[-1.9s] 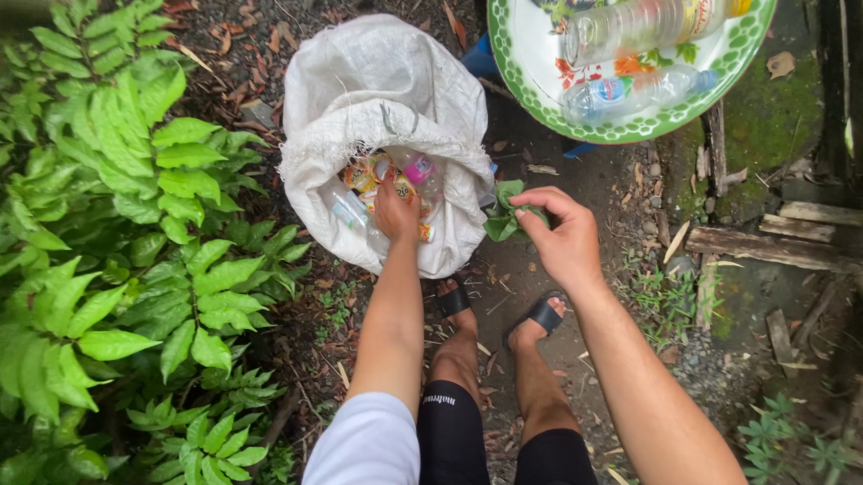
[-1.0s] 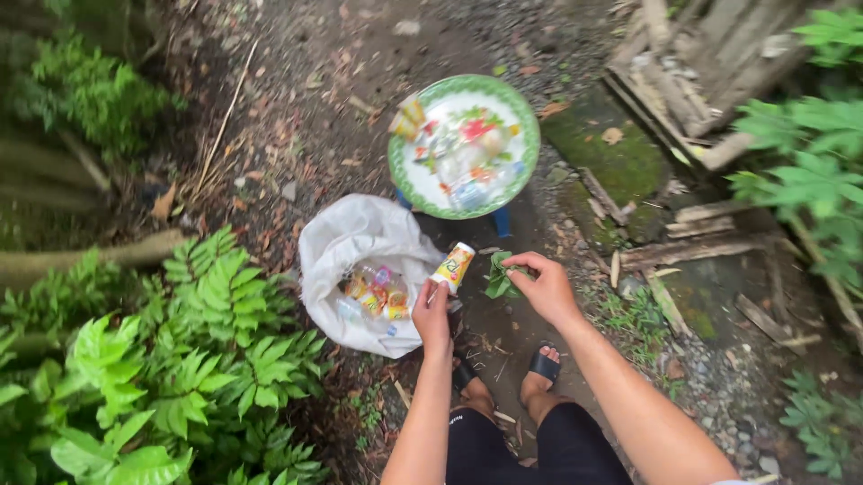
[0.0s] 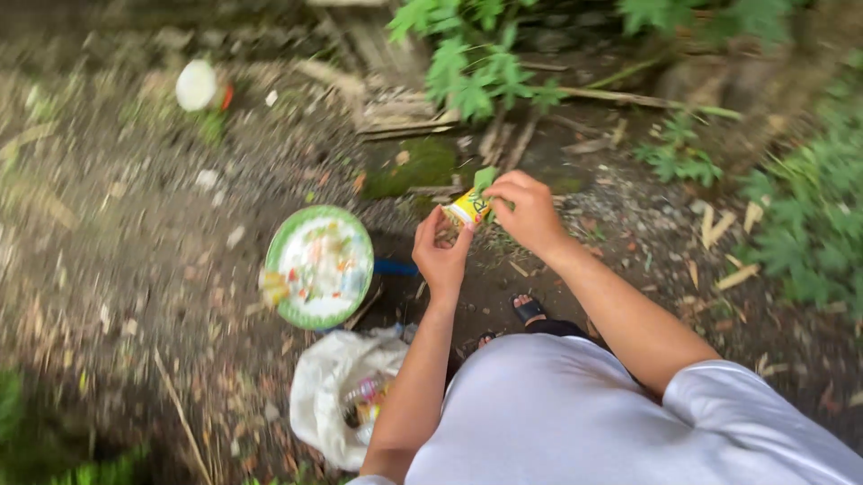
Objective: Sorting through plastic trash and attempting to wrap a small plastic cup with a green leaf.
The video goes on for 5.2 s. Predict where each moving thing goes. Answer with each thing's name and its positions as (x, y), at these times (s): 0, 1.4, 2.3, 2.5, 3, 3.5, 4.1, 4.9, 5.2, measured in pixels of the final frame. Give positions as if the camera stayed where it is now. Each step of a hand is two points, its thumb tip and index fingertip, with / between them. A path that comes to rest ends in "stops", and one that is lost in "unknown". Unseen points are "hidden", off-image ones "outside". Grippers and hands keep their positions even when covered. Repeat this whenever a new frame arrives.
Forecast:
small yellow and white plastic cup: (468, 209) outside outside outside outside outside outside hidden hidden
green leaves: (485, 182) outside outside outside outside outside hidden hidden hidden
left hand: (467, 226)/(441, 205) outside outside outside outside outside outside unknown
right hand: (496, 199)/(487, 191) outside outside outside outside outside unknown

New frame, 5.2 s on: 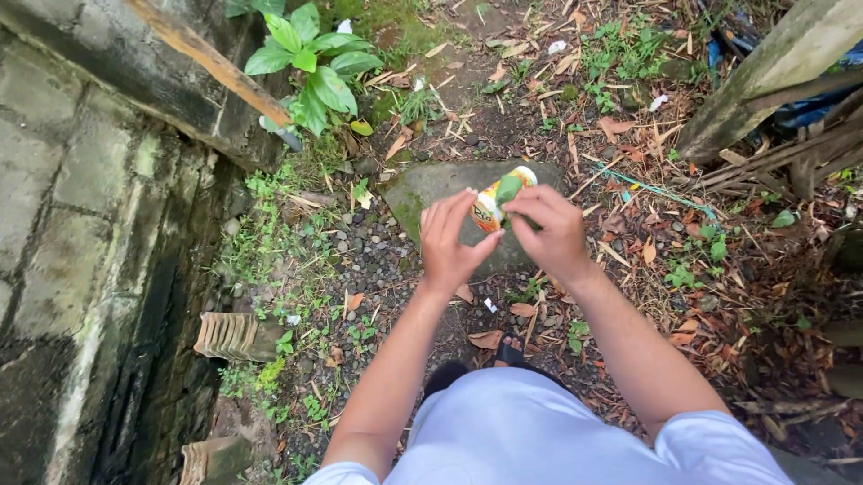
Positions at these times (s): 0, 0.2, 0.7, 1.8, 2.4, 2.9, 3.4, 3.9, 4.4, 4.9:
small yellow and white plastic cup: (499, 199) (509, 155) (479, 4) outside outside outside outside outside outside outside
green leaves: (510, 191) (541, 132) outside outside outside outside outside outside outside outside
left hand: (499, 232)/(474, 193) (503, 192)/(487, 150) (485, 37)/outside outside outside outside outside outside outside outside
right hand: (514, 212)/(509, 207) (546, 142)/(542, 134) outside outside outside outside outside outside outside outside

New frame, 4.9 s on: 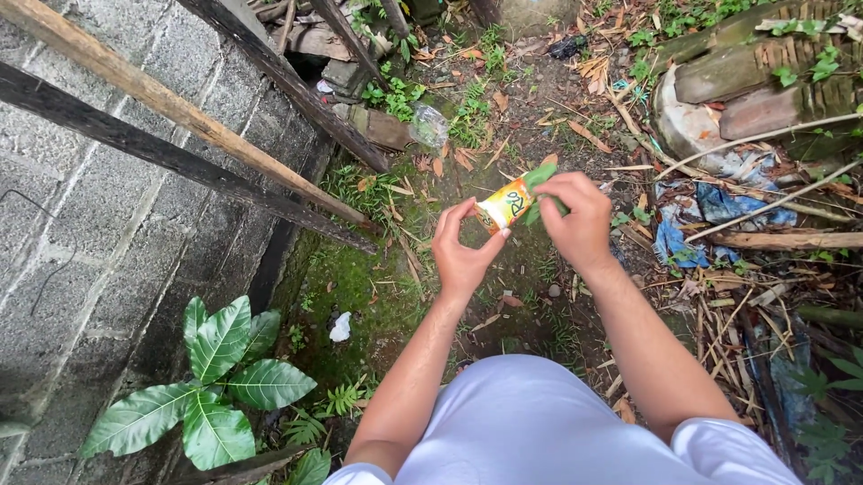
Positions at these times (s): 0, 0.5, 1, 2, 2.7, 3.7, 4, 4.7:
small yellow and white plastic cup: (506, 205) (495, 204) (505, 221) (530, 226) (410, 332) outside outside outside
green leaves: (538, 183) (533, 174) (520, 192) (556, 225) (415, 319) outside outside outside
left hand: (504, 232)/(473, 199) (498, 235)/(471, 200) (513, 242)/(495, 206) (515, 248)/(506, 236) (418, 357)/(384, 344) outside outside outside
right hand: (550, 195)/(542, 186) (541, 187)/(535, 181) (530, 207)/(522, 201) (566, 236)/(559, 232) (435, 327)/(425, 324) outside outside outside

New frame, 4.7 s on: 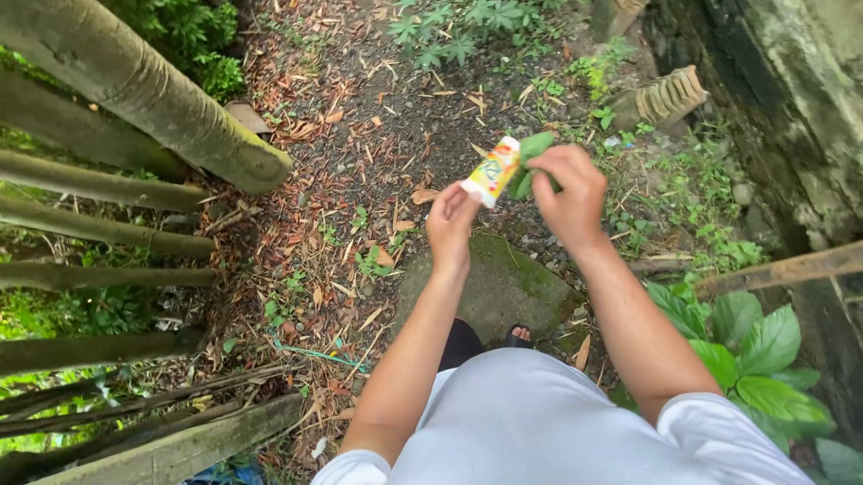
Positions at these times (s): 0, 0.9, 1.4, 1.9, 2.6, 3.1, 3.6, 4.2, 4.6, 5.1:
small yellow and white plastic cup: (492, 172) (359, 69) (309, 28) outside outside outside outside outside outside outside
green leaves: (531, 155) (351, 66) (298, 17) outside outside outside outside outside outside outside
left hand: (476, 195)/(464, 184) (335, 88)/(341, 86) (294, 47)/(291, 46) outside outside outside outside outside outside outside
right hand: (542, 168)/(537, 159) (361, 75)/(352, 67) (312, 29)/(300, 21) outside outside outside outside outside outside outside

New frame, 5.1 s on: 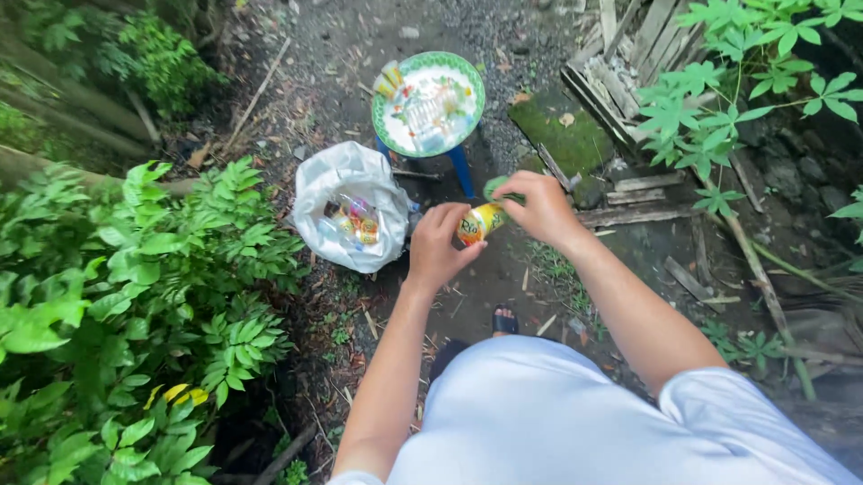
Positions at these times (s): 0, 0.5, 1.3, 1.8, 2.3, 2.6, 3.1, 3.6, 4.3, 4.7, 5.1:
small yellow and white plastic cup: (481, 222) (490, 140) (423, 50) (406, 9) outside outside outside outside outside outside outside
green leaves: (498, 189) (517, 103) (442, 26) outside outside outside outside outside outside outside outside
left hand: (481, 244)/(467, 209) (485, 164)/(477, 127) (429, 65)/(423, 27) (416, 26)/outside (419, 4)/outside (432, 0)/outside outside stops
right hand: (507, 206)/(499, 198) (518, 115)/(512, 108) (445, 44)/(436, 34) (425, 6)/outside outside outside outside outside outside outside outside

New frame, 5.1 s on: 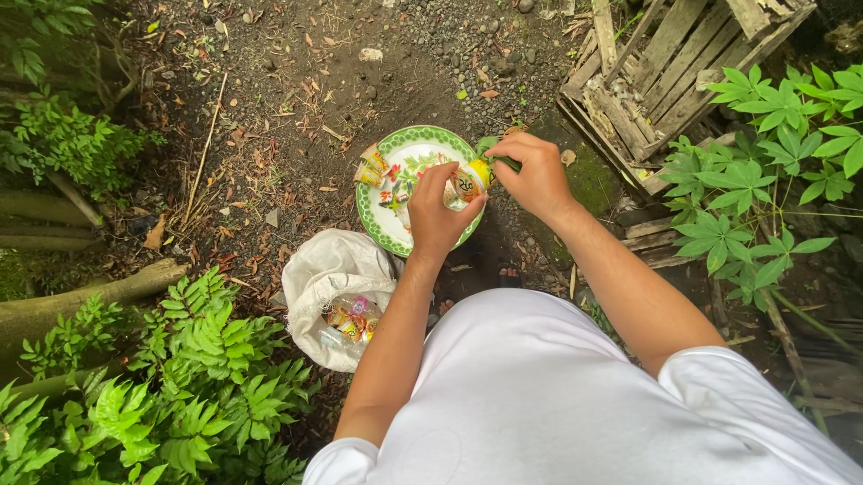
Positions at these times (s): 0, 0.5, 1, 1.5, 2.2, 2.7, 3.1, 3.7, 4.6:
small yellow and white plastic cup: (472, 178) (464, 184) (461, 168) (454, 167) (452, 166) (462, 170) (466, 174) (482, 184) (504, 163)
green leaves: (488, 147) (473, 150) (469, 134) (460, 140) (464, 136) (470, 132) (474, 138) (494, 147) (508, 141)
left hand: (485, 196)/(457, 164) (478, 195)/(453, 163) (435, 181)/(446, 181) (428, 182)/(438, 178) (464, 188)/(429, 165) (470, 196)/(442, 166) (473, 199)/(448, 166) (494, 202)/(472, 169) (498, 182)/(476, 168)
right hand: (500, 161)/(491, 150) (489, 175)/(477, 166) (490, 167)/(478, 159) (482, 165)/(469, 159) (483, 154)/(469, 148) (488, 152)/(474, 146) (492, 150)/(480, 143) (505, 170)/(495, 159) (523, 171)/(514, 163)

